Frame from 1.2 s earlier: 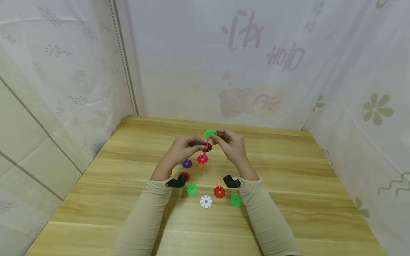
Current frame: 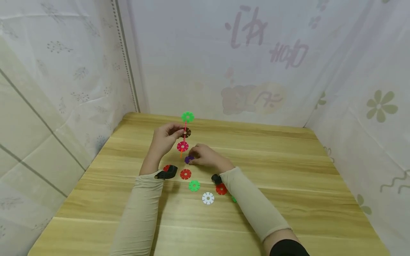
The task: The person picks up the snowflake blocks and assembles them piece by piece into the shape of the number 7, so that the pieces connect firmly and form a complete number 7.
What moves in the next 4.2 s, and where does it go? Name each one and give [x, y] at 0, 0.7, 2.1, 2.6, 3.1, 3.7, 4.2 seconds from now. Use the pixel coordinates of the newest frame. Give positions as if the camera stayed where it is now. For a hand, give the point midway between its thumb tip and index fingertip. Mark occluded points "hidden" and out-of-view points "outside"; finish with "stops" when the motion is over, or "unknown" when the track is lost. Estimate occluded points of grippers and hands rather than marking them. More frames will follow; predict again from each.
multicolored snowflake block assembly: [186, 136] [189, 136] [195, 141] [196, 140] [199, 142] [197, 140] [197, 137]
purple snowflake block: [189, 160] [199, 144] [206, 129] stops
left hand: [179, 130] [182, 129] [191, 127] stops
right hand: [183, 160] [194, 146] [201, 129] [203, 125] [204, 129] stops

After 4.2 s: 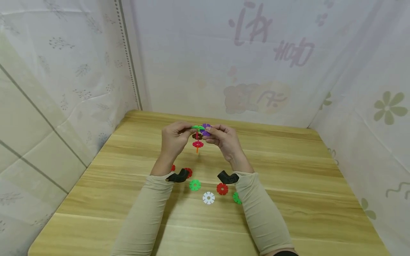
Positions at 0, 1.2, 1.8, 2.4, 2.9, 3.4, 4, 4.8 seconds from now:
multicolored snowflake block assembly: [198, 137] [177, 130] [180, 132] [185, 134] [194, 138] stops
purple snowflake block: [206, 130] [185, 123] [188, 124] [192, 123] [201, 128] stops
red snowflake block: [172, 168] [172, 168] [183, 169] [203, 142] [212, 129] stops
left hand: [190, 128] [168, 122] [172, 123] [176, 124] [186, 128] stops
right hand: [203, 129] [163, 164] [176, 169] [197, 144] [205, 132] [207, 129] stops

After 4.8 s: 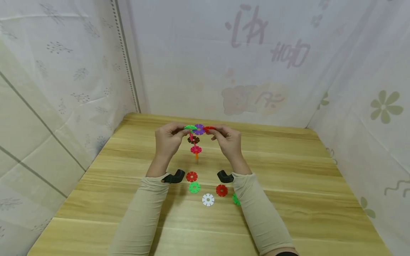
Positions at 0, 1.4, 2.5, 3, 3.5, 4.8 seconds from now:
multicolored snowflake block assembly: [194, 140] [196, 139] [183, 136] [182, 137] [183, 137] [187, 139]
purple snowflake block: [199, 129] [202, 129] [189, 126] [187, 127] [188, 127] [193, 130]
red snowflake block: [208, 129] [211, 128] [197, 126] [196, 126] [197, 127] [203, 130]
orange-red snowflake block: [192, 176] [192, 176] [192, 176] [190, 175] [195, 170] [214, 133]
right hand: [205, 130] [206, 129] [190, 160] [184, 177] [188, 171] [209, 130]

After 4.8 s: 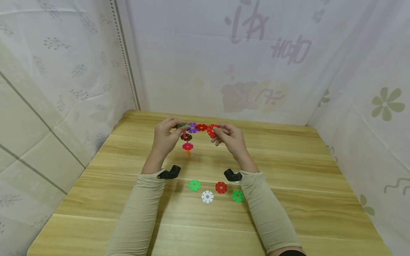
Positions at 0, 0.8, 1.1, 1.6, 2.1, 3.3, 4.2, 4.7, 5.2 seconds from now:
right hand: [208, 128] [209, 131] [209, 130] [209, 130] [210, 130] [206, 133] [203, 138] [184, 172] [184, 186]

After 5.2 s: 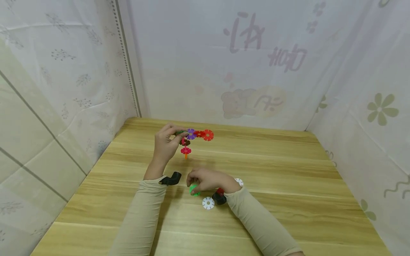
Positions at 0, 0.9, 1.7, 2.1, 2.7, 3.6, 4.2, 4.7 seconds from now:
multicolored snowflake block assembly: [186, 142] [185, 142] [184, 142] [187, 144] [194, 156] [192, 150] stops
purple snowflake block: [192, 134] [190, 133] [189, 133] [192, 134] [193, 143] hidden hidden hidden
green snowflake block: [194, 189] [196, 185] [211, 149] [219, 138] [216, 140] [216, 137] [213, 135] [214, 134]
left hand: [181, 133] [180, 133] [179, 132] [182, 133] [190, 138] [191, 137] stops
right hand: [184, 191] [189, 188] [204, 153] [212, 141] [208, 144] [209, 140] [207, 139] [212, 136]

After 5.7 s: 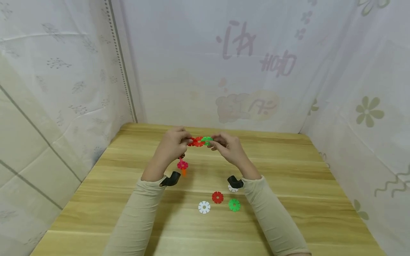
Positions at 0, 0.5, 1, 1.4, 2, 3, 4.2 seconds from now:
white snowflake block: [233, 188] [233, 188] [233, 186] [232, 183] [228, 166] [215, 139] [214, 142]
right hand: [205, 142] [215, 158] [229, 185] [228, 184] [222, 168] [212, 141] [211, 142]

